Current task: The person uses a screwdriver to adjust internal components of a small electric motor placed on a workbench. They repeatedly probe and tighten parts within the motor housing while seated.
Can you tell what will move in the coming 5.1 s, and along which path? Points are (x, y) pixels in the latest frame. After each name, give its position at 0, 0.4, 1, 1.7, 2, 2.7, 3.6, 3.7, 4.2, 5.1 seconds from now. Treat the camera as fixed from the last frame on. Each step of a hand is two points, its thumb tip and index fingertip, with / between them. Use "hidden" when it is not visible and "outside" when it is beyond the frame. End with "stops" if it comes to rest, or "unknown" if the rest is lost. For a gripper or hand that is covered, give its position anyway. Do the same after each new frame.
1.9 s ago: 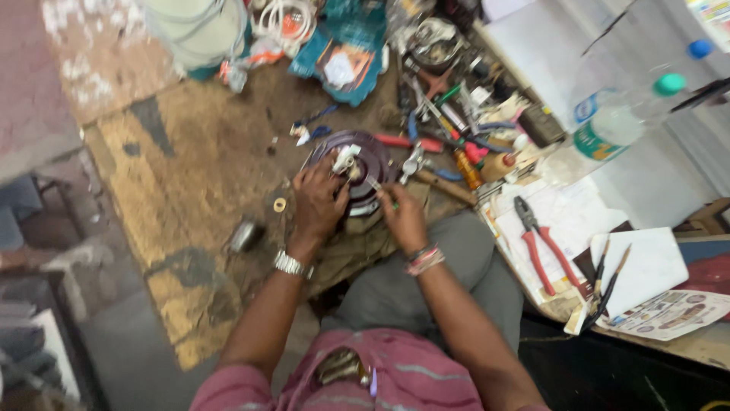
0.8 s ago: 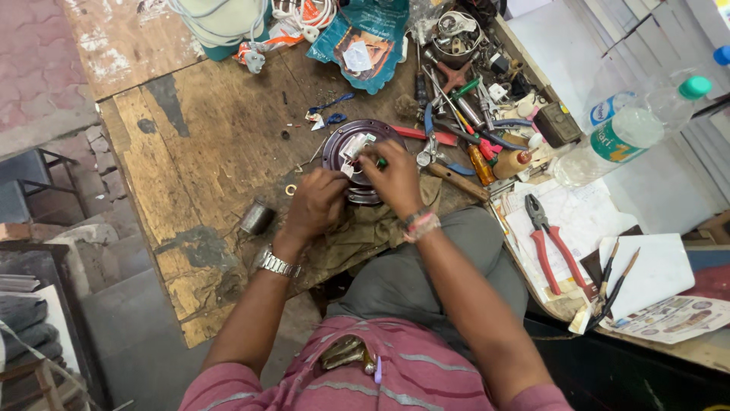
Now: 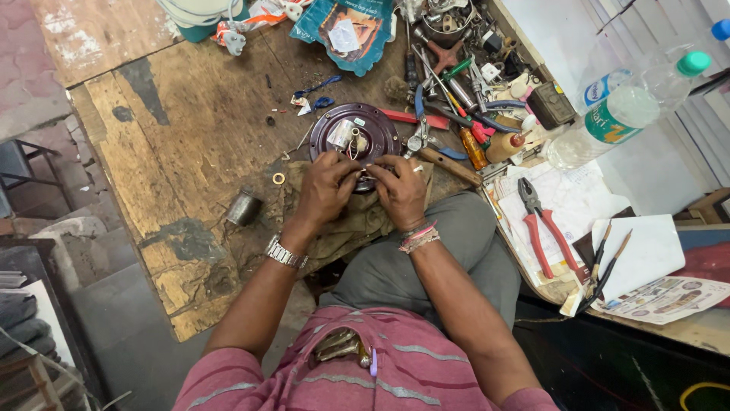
right hand: (375, 178)/(370, 165) (372, 170)/(371, 170) (379, 170)/(372, 158) (373, 171)/(371, 169) (372, 175)/(370, 160) (364, 168)/(366, 167) (373, 174)/(372, 160) stops

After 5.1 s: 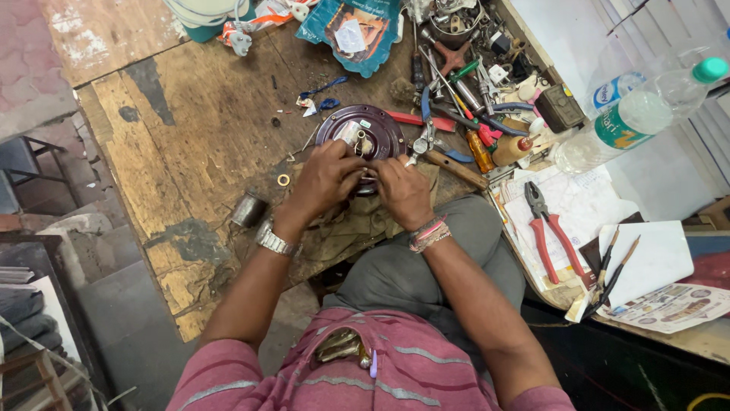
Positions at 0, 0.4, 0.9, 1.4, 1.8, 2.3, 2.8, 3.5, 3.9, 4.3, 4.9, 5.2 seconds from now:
small green-handled screwdriver: hidden (389, 174) (387, 175) (417, 166) (414, 168) (411, 168) (406, 170) (401, 173) (406, 169) (408, 158) (405, 170) (409, 167)
left hand: (359, 177)/(364, 164) (361, 173)/(359, 159) (359, 174)/(360, 165) (334, 178)/(323, 166) outside (361, 397)/(349, 391) (341, 171)/(331, 148) (376, 160)/(371, 160) (379, 165)/(378, 163) stops
right hand: (375, 176)/(372, 165) (374, 170)/(370, 172) (373, 171)/(373, 177) (405, 156)/(397, 158) (400, 156)/(396, 161) (395, 159)/(393, 159) (387, 165)/(387, 160) (384, 165)/(386, 150) (389, 159)/(394, 163) (398, 155)/(397, 164) (390, 161)/(393, 161) (393, 161)/(398, 159)

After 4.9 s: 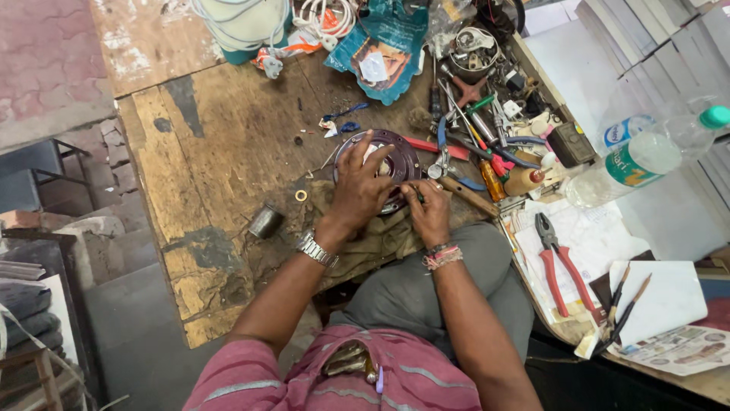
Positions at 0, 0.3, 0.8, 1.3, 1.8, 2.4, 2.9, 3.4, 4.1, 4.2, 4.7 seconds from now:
left hand: (393, 188)/(390, 186) (392, 187)/(392, 186) (393, 184)/(387, 187) (390, 183)/(385, 183) (395, 189)/(390, 190) (393, 190)/(392, 183) (395, 189)/(393, 185) (379, 188)/(373, 185) stops
right hand: (404, 186)/(407, 186) (407, 186)/(411, 184) (405, 184)/(407, 186) (406, 189)/(412, 177) (406, 185)/(408, 180) (412, 184)/(404, 181) (408, 183)/(403, 184) (416, 179)/(411, 171) stops

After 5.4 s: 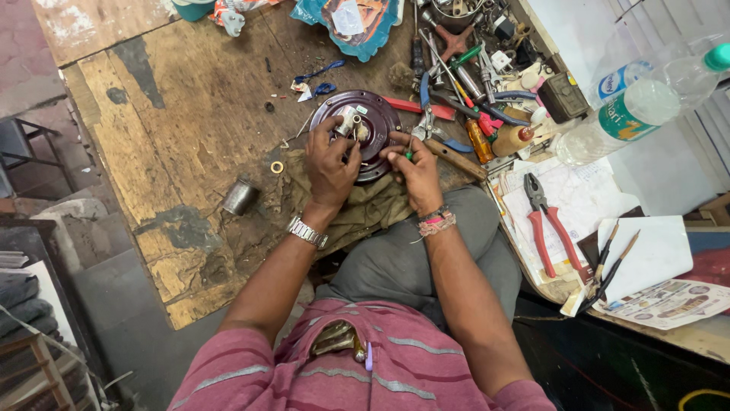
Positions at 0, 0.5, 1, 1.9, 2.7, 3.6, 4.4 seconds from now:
small green-handled screwdriver: (408, 153) (395, 151) (395, 153) (392, 152) (386, 151) (389, 150) (391, 148)
right hand: (391, 154)/(390, 135) (392, 160)/(397, 142) (393, 157)/(399, 150) (393, 155)/(394, 149) (402, 151)/(396, 145) (398, 152)/(394, 148) (396, 154)/(408, 137)

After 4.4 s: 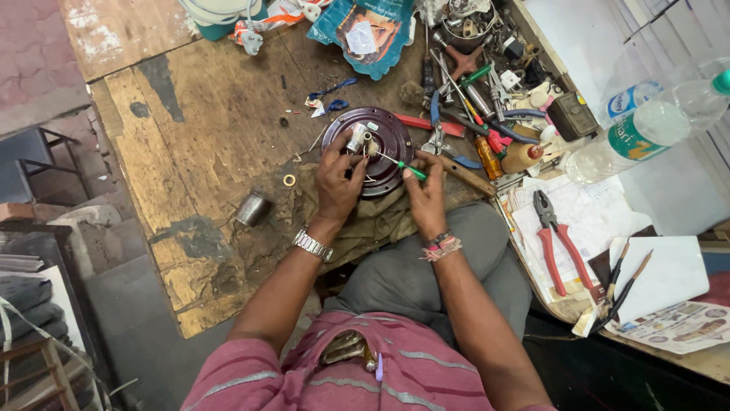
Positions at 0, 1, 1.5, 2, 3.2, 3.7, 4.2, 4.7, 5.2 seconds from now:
small green-handled screwdriver: (401, 164) (397, 171) (394, 168) (395, 173) (387, 166) (387, 166) (390, 169) stops
left hand: (365, 162)/(360, 160) (367, 160)/(361, 157) (367, 161)/(362, 160) (366, 160)/(361, 157) (365, 160)/(360, 157) (367, 162)/(361, 160) (367, 163)/(362, 159) (367, 159)/(364, 155) (371, 153)/(357, 140)
right hand: (407, 170)/(418, 154) (400, 172)/(400, 161) (402, 170)/(393, 170) (402, 172)/(388, 172) (393, 171)/(382, 169) (386, 172)/(382, 164) (386, 178)/(388, 160) (389, 170)/(394, 153) (396, 178)/(404, 158)

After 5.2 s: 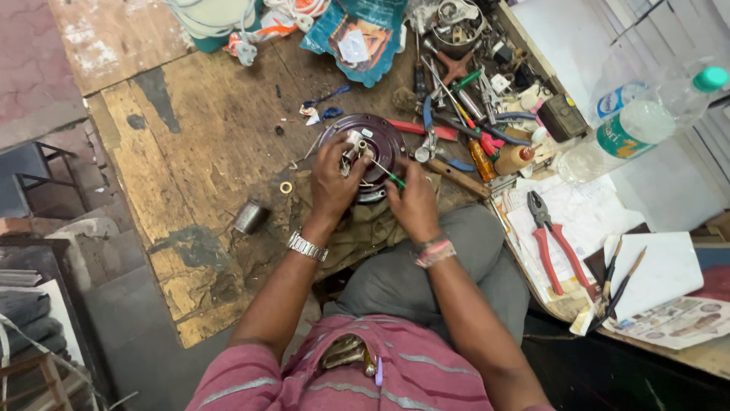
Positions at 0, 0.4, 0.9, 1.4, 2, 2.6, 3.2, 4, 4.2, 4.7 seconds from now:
round maroon fan motor: (362, 156) (365, 157) (374, 151) (382, 158) (363, 171) (363, 175) (360, 180) stops
small green-handled screwdriver: (390, 175) (420, 167) (426, 162) (425, 167) (381, 151) (381, 151) hidden hidden hidden hidden
left hand: (366, 159)/(351, 147) (374, 144)/(354, 139) (364, 133)/(349, 132) (356, 124)/(361, 134) (348, 126)/(355, 132) (347, 131)/(355, 133) (351, 135)/(355, 136) (352, 136)/(355, 134) (353, 138)/(354, 139) (359, 142)/(360, 137)
right hand: (391, 183)/(398, 162) (420, 172)/(425, 165) (421, 168)/(422, 159) (425, 178)/(429, 159) (371, 153)/(376, 144) (363, 147)/(374, 145) (357, 149)/(372, 147) (365, 156)/(379, 159) (364, 158)/(380, 158) (370, 151)/(364, 125)

